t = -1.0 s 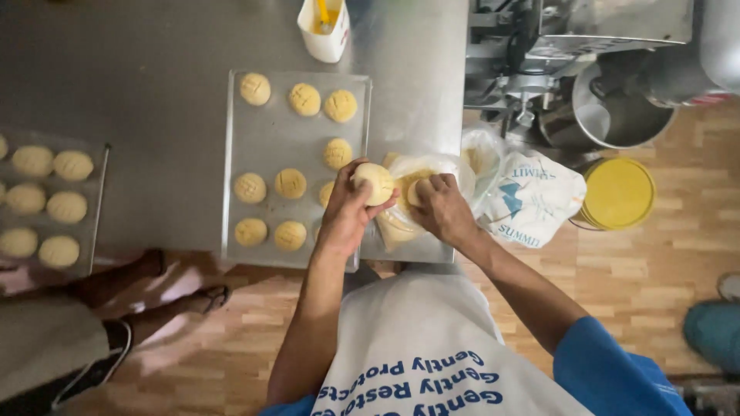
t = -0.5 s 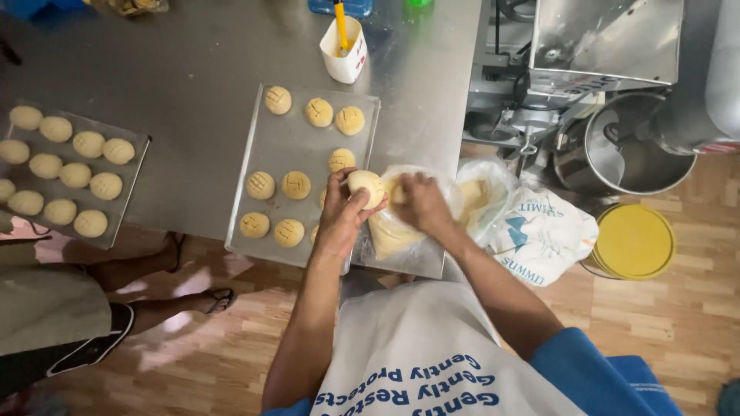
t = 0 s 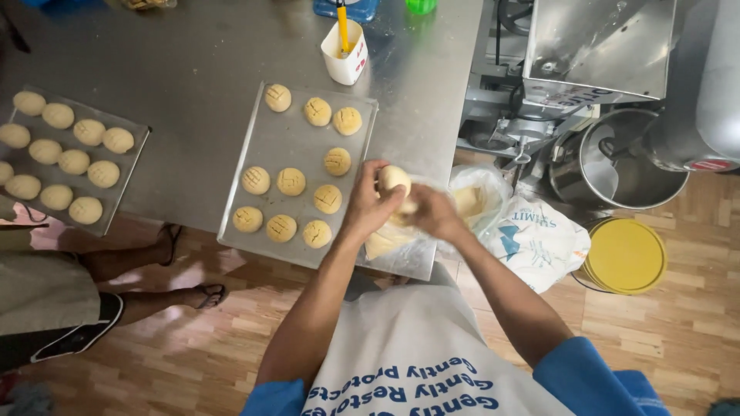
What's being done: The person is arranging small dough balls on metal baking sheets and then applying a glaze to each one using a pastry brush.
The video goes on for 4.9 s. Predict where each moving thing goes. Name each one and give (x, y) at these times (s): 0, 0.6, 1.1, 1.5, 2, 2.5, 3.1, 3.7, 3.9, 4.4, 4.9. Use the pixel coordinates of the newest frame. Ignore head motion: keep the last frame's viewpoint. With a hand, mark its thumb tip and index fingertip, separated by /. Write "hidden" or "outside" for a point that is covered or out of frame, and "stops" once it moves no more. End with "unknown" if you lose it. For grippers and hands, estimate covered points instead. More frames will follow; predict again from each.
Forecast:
scored round dough ball: (393, 181) hidden hidden hidden (373, 192) (261, 146) (266, 143) stops
scored round dough ball: (408, 207) (459, 191) (451, 191) (450, 196) (435, 193) (317, 135) (295, 145) (301, 143) stops
scored round dough ball: (277, 97) (277, 97) (277, 97) (277, 97) (277, 97) (277, 97) (277, 97) (277, 97) (280, 97) (283, 94) (306, 160)
scored round dough ball: (256, 180) (256, 180) (256, 180) (256, 180) (256, 180) (256, 180) (256, 180) (244, 177) (240, 175) (423, 194) (415, 200)
left hand: (403, 192)/(385, 165) (404, 203)/(411, 193) (404, 203)/(408, 192) (404, 215)/(407, 207) (361, 184)/(373, 174) (251, 136)/(256, 137) (269, 128)/(267, 129) (223, 122)/(221, 111) (265, 97)/(257, 78) (287, 100)/(270, 78) (280, 142)/(300, 133)
right hand: (405, 214)/(412, 198) (453, 196)/(468, 191) (448, 197)/(463, 189) (445, 199)/(460, 193) (449, 184)/(440, 173) (315, 128)/(327, 119) (291, 137)/(295, 127) (246, 189)/(247, 183) (240, 189)/(243, 162) (410, 195)/(432, 191) (407, 214)/(404, 196)

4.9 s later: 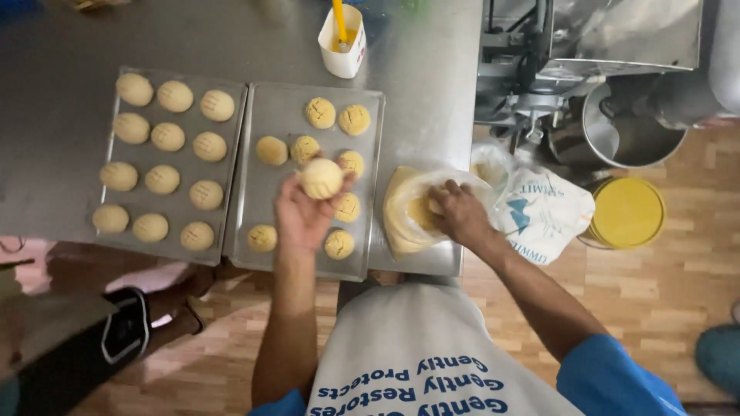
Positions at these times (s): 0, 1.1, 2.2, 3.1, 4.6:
scored round dough ball: (321, 178) (426, 204) hidden (418, 214) (250, 200)
scored round dough ball: (437, 202) (460, 190) (493, 193) (474, 203) (266, 120)
left hand: (297, 170)/(315, 154) (444, 207)/(422, 185) (423, 209)/(425, 200) (415, 221)/(418, 192) (226, 215)/(221, 205)
right hand: (430, 217)/(425, 199) (452, 197)/(456, 177) (491, 186)/(497, 173) (490, 185)/(471, 182) (248, 119)/(259, 108)

